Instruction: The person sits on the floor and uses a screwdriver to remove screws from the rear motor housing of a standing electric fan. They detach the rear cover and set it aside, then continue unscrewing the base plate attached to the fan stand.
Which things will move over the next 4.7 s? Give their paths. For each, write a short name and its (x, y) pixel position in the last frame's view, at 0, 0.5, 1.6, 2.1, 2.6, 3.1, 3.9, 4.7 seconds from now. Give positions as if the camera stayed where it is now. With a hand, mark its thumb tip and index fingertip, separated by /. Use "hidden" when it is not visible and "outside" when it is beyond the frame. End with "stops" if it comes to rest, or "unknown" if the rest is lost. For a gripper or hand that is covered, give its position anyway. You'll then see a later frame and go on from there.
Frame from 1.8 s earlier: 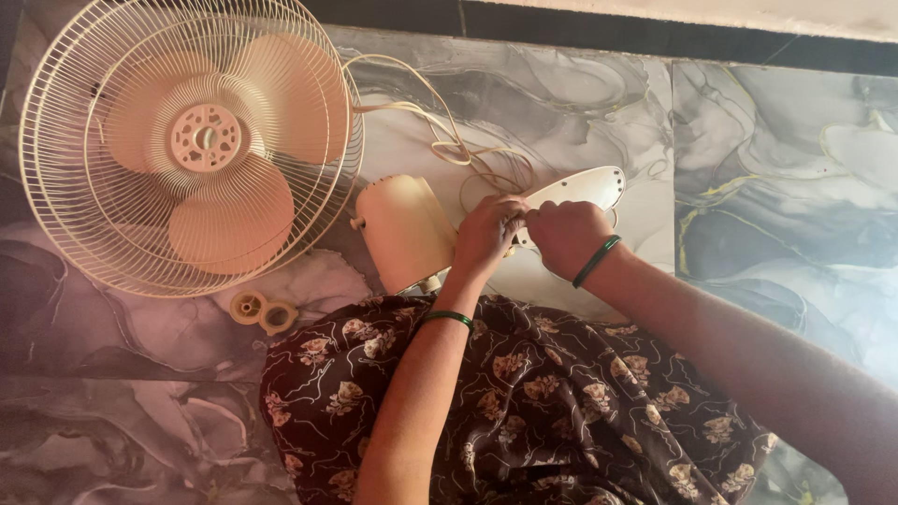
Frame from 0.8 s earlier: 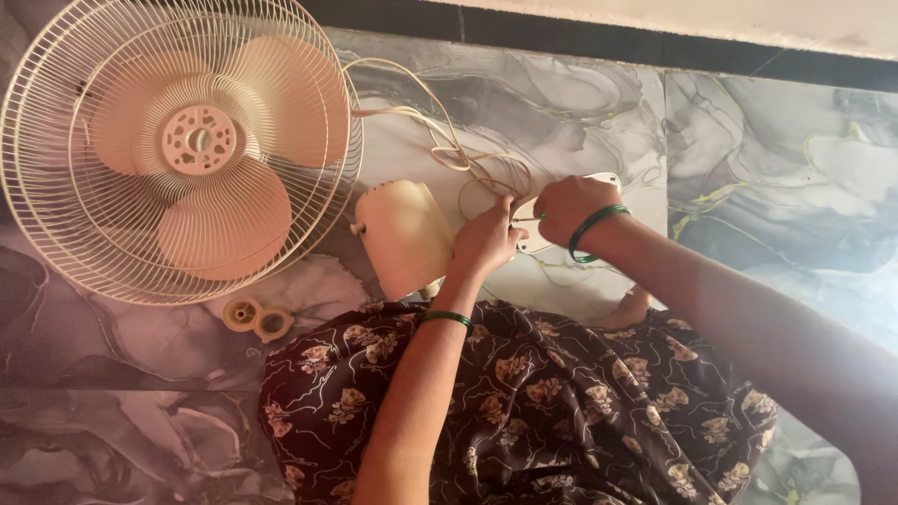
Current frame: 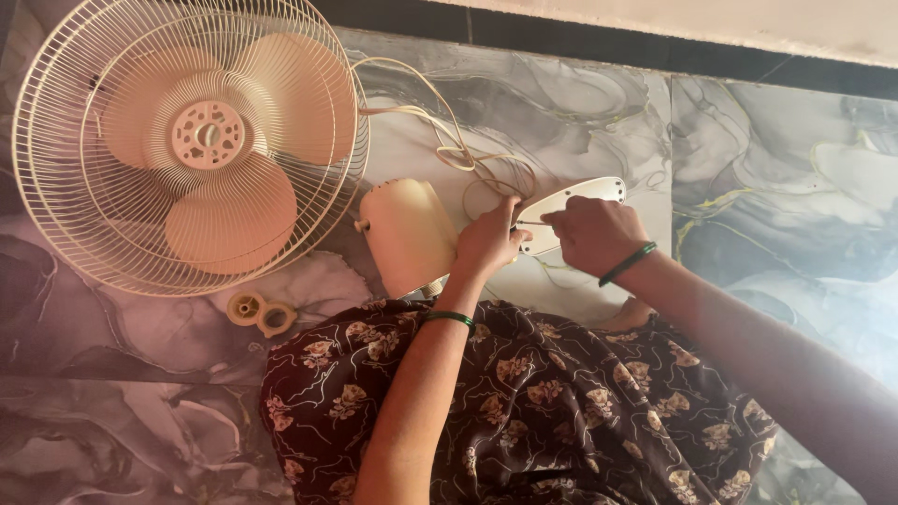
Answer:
green-handled screwdriver: (543, 223) (541, 226) (537, 225) (526, 225) (549, 228) (596, 245) (567, 252) (572, 247)
cream fan stand with motor housing: (491, 231) (490, 232) (491, 230) (491, 229) (489, 228) (514, 233) (498, 234) (502, 232)
left hand: (531, 236)/(515, 202) (530, 235)/(516, 201) (530, 236)/(519, 201) (526, 232)/(517, 199) (523, 229)/(522, 203) (523, 237)/(528, 231) (532, 249)/(498, 218) (537, 254)/(504, 225)
right hand: (566, 232)/(548, 224) (557, 230)/(541, 228) (556, 236)/(542, 226) (550, 249)/(556, 241) (570, 244)/(547, 225) (595, 255)/(587, 231) (582, 258)/(559, 244) (574, 250)/(563, 238)

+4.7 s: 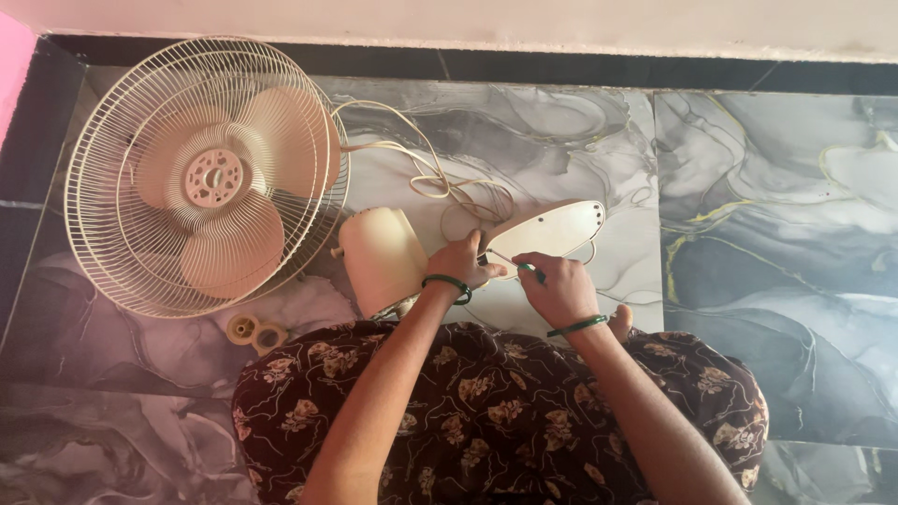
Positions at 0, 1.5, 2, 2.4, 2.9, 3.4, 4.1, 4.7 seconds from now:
green-handled screwdriver: (523, 267) (492, 251) (492, 241) (508, 249) (487, 244) (495, 244) (489, 243) (507, 237)
left hand: (505, 275)/(476, 247) (499, 266)/(486, 237) (495, 251)/(498, 241) (495, 242)/(495, 236) (490, 247)/(491, 225) (497, 244)/(498, 238) stops
right hand: (523, 270)/(516, 258) (510, 274)/(512, 272) (509, 265)/(509, 257) (506, 250)/(502, 249) (504, 275)/(511, 273) (512, 262)/(503, 244) (507, 258)/(497, 261) (503, 248)/(505, 229)

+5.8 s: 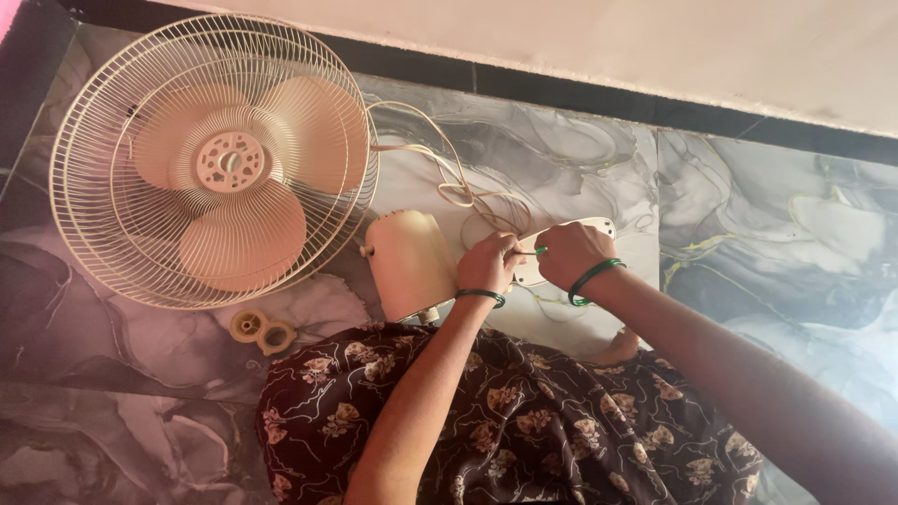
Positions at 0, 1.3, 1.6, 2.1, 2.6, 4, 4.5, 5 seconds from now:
green-handled screwdriver: (539, 251) (532, 239) (525, 245) (542, 249) (525, 254) (535, 255) (518, 251) (559, 280)
right hand: (544, 256)/(538, 254) (552, 261)/(535, 255) (548, 269)/(539, 266) (546, 252)/(533, 250) (548, 276)/(551, 273) (544, 260)/(536, 253) (537, 281)/(542, 272) (561, 289)/(553, 276)

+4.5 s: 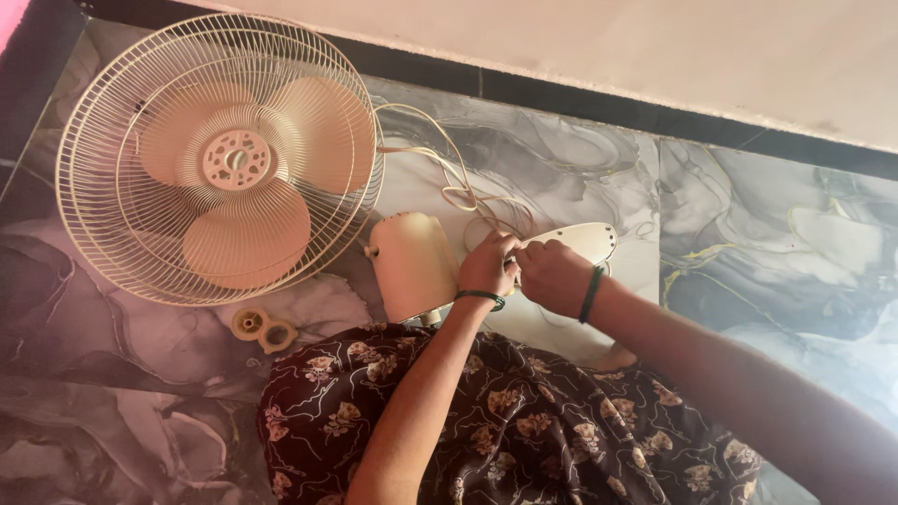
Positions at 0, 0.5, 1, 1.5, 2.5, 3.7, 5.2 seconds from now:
green-handled screwdriver: (519, 254) (559, 283) (553, 293) (549, 293) (542, 297) (551, 307) (529, 298)
left hand: (519, 266)/(518, 249) (524, 265)/(520, 250) (524, 266)/(519, 251) (526, 275)/(522, 250) (529, 279)/(526, 255) (528, 281)/(526, 257) (526, 290)/(526, 291)
right hand: (538, 284)/(543, 276) (562, 292)/(554, 280) (558, 298)/(549, 291) (549, 302)/(539, 296) (558, 325)/(543, 293) (548, 316)/(543, 292) (542, 322)/(542, 304)

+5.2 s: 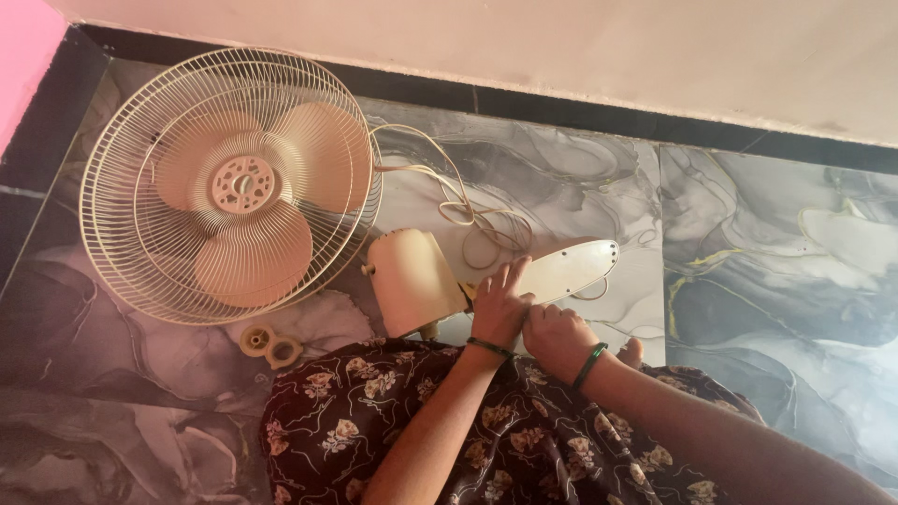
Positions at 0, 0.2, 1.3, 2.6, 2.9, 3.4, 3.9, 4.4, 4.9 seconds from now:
green-handled screwdriver: (530, 311) (529, 312) (540, 313) (544, 319) (551, 319) (550, 320) (551, 317) (559, 324) (557, 323)
right hand: (544, 335)/(544, 317) (543, 337)/(542, 317) (553, 345)/(539, 313) (554, 343)/(538, 317) (558, 324)/(545, 308) (562, 347)/(537, 315) (572, 338)/(551, 313) (560, 335)/(568, 308) (564, 347)/(546, 317)

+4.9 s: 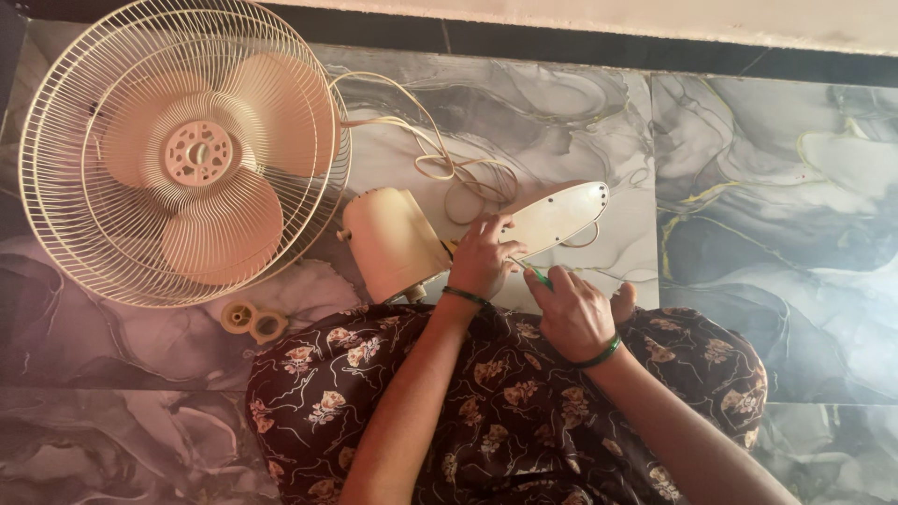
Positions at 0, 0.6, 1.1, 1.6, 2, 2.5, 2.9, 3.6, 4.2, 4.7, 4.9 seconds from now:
green-handled screwdriver: (540, 276) (537, 270) (541, 276) (555, 264) (535, 244) (526, 239) (526, 235) (529, 232) (512, 232) (531, 231) (518, 231)
left hand: (514, 266)/(522, 252) (513, 266)/(517, 250) (514, 258)/(514, 254) (509, 251)/(513, 210) (505, 246)/(506, 203) (505, 248)/(506, 203) (502, 247)/(507, 203) (503, 248)/(503, 203) (502, 245)/(500, 202) (505, 248)/(501, 215) (506, 247)/(500, 216)
right hand: (550, 300)/(529, 271) (557, 291)/(541, 268) (551, 282)/(545, 261) (569, 273)/(563, 255) (548, 253)/(539, 238) (536, 259)/(516, 240) (535, 243)/(535, 238) (534, 237)/(539, 234) (527, 248)/(517, 237) (540, 240)/(534, 228) (531, 251)/(524, 236)

